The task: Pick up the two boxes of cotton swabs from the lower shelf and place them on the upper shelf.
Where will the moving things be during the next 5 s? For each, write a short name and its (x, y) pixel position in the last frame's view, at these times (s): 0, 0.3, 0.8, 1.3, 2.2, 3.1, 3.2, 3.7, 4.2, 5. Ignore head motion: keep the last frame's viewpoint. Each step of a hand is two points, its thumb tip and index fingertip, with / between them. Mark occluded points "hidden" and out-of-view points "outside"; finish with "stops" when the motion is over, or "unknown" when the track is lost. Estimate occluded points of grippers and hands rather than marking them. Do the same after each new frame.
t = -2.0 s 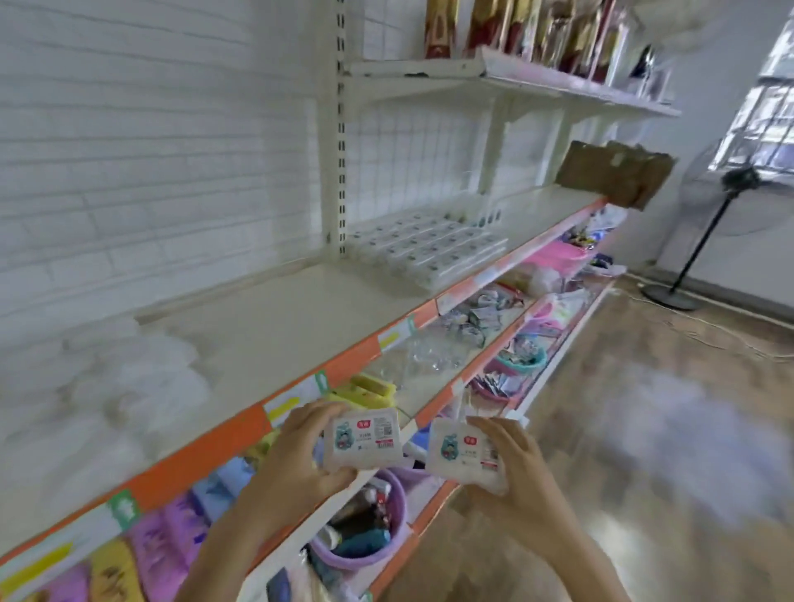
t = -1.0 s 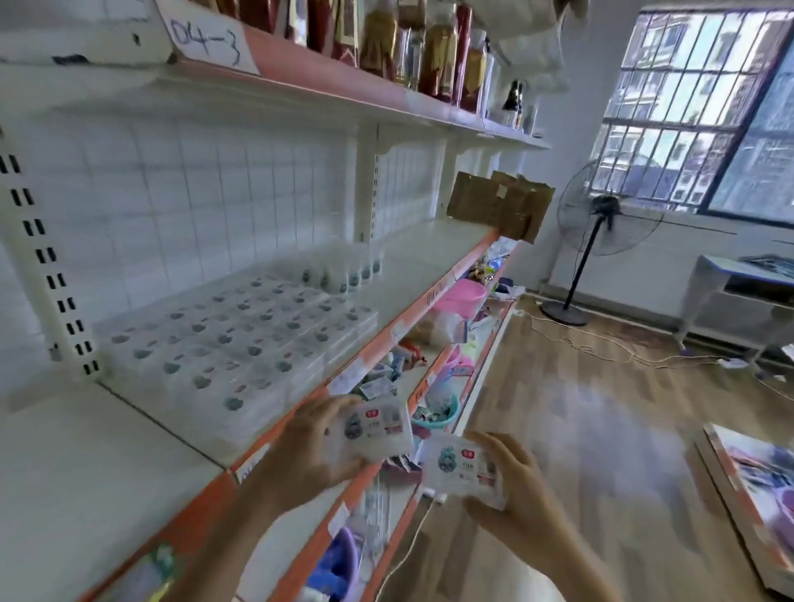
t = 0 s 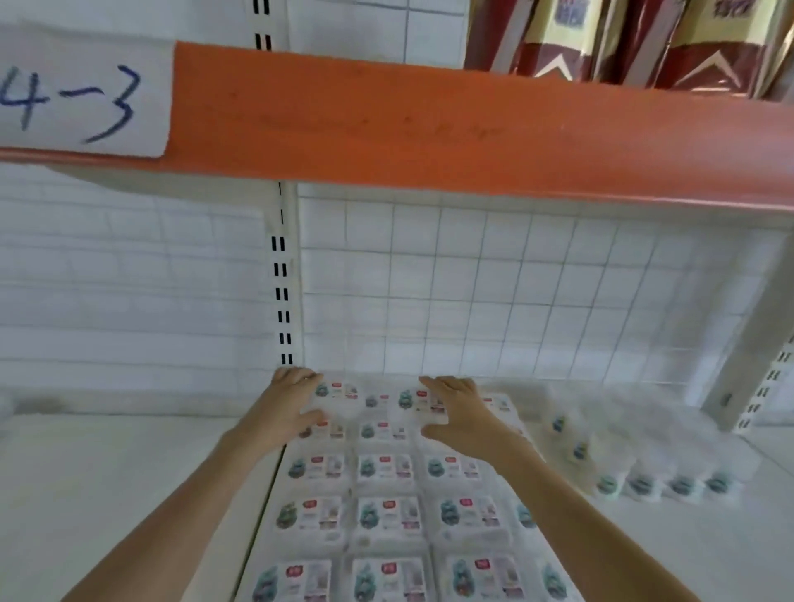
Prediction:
clear cotton swab box: (421, 402) (385, 392) stops
left hand: (329, 408)/(320, 364) (318, 408)/(319, 380) (318, 401)/(313, 384) (309, 402)/(316, 378) outside unknown
right hand: (420, 423)/(420, 372) (386, 410)/(389, 376) (384, 398)/(385, 379) (386, 401)/(395, 376) outside unknown

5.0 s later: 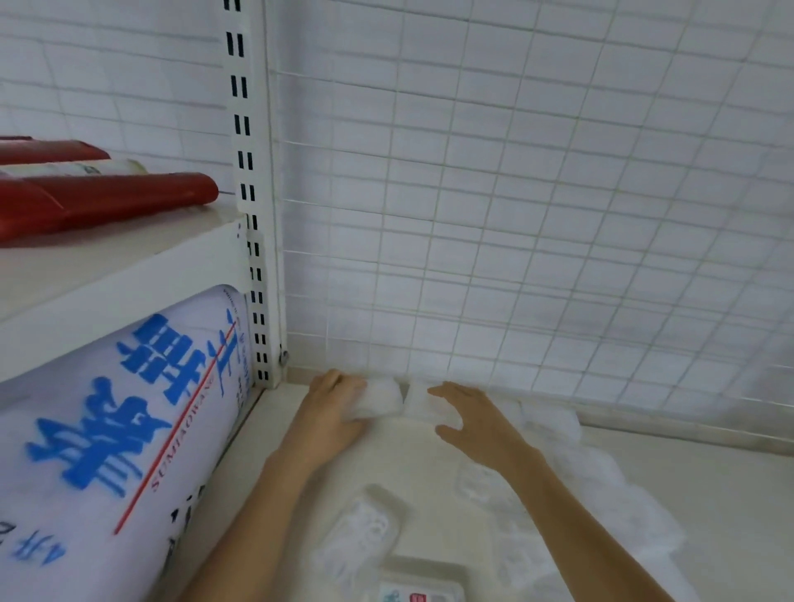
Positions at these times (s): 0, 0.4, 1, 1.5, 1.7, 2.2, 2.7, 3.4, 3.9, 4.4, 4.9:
clear cotton swab box: (376, 397) (350, 441) (349, 440) (362, 429) (409, 425) outside outside outside outside outside outside
clear cotton swab box: (429, 401) (421, 444) (418, 445) (429, 426) (499, 444) outside hidden outside outside outside outside
left hand: (362, 418)/(363, 387) (339, 424)/(343, 432) (352, 468)/(340, 413) (349, 456)/(355, 398) (398, 455)/(406, 390) outside outside outside outside outside outside
right hand: (435, 422)/(429, 385) (434, 423)/(428, 421) (415, 474)/(421, 417) (432, 446)/(431, 389) (496, 466)/(500, 402) outside unknown

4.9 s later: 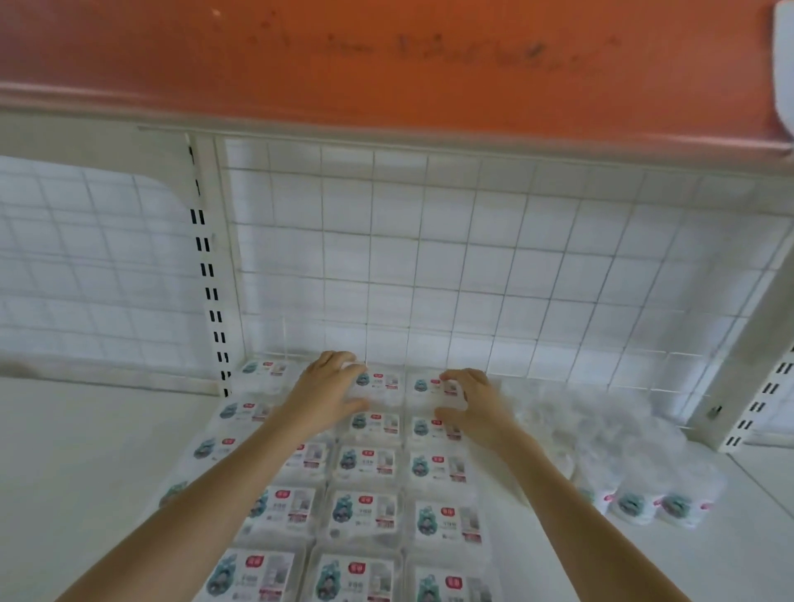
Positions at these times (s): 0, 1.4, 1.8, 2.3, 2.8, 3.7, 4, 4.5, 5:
left hand: (374, 397)/(368, 359) outside outside unknown
right hand: (437, 407)/(441, 373) outside outside unknown

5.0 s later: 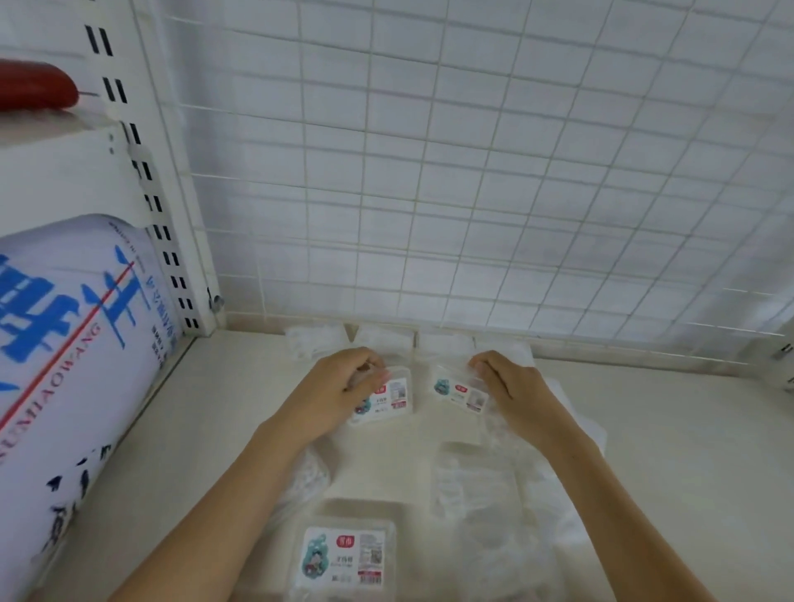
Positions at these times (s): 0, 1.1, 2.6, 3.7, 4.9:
clear cotton swab box: (381, 397) (364, 383) outside outside outside
clear cotton swab box: (460, 391) (432, 387) hidden outside outside
left hand: (387, 371)/(385, 374) (370, 411)/(358, 355) outside outside outside
right hand: (485, 362)/(470, 372) (426, 422)/(428, 361) unknown

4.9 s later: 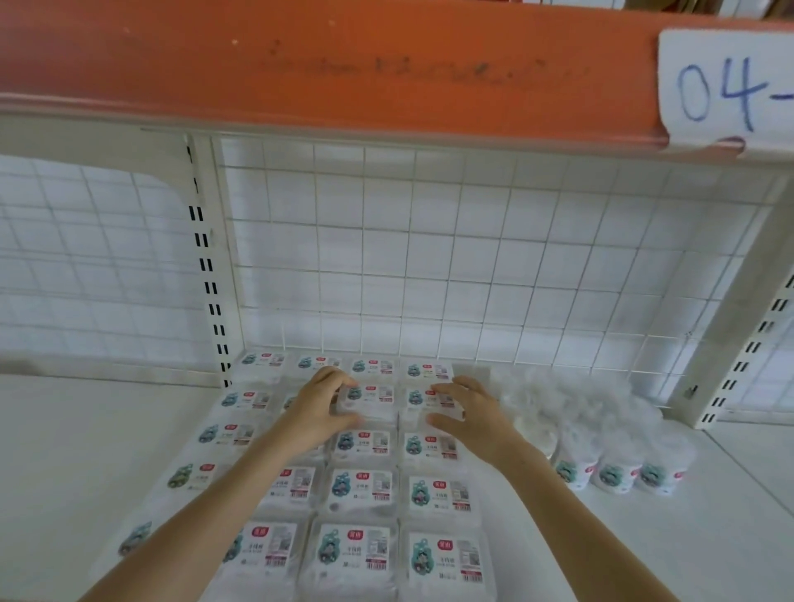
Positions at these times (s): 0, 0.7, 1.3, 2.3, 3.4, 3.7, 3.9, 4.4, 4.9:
left hand: (367, 417)/(362, 386) (360, 412)/(353, 381) outside unknown
right hand: (429, 414)/(433, 383) (422, 429)/(436, 386) outside unknown

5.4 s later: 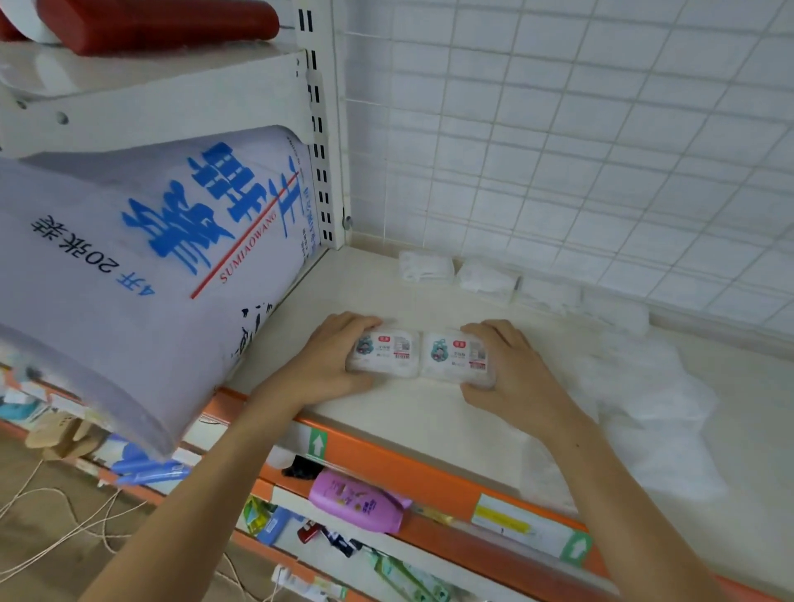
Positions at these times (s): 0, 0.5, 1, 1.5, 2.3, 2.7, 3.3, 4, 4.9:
clear cotton swab box: (385, 351) (382, 342) (545, 406) outside hidden hidden outside outside outside
clear cotton swab box: (458, 356) (454, 354) (725, 497) hidden hidden hidden outside outside outside
left hand: (378, 378)/(383, 319) (375, 372)/(376, 313) (525, 450)/(549, 363) outside unknown
right hand: (463, 385)/(460, 327) (458, 383)/(461, 325) (700, 536)/(754, 456) unknown

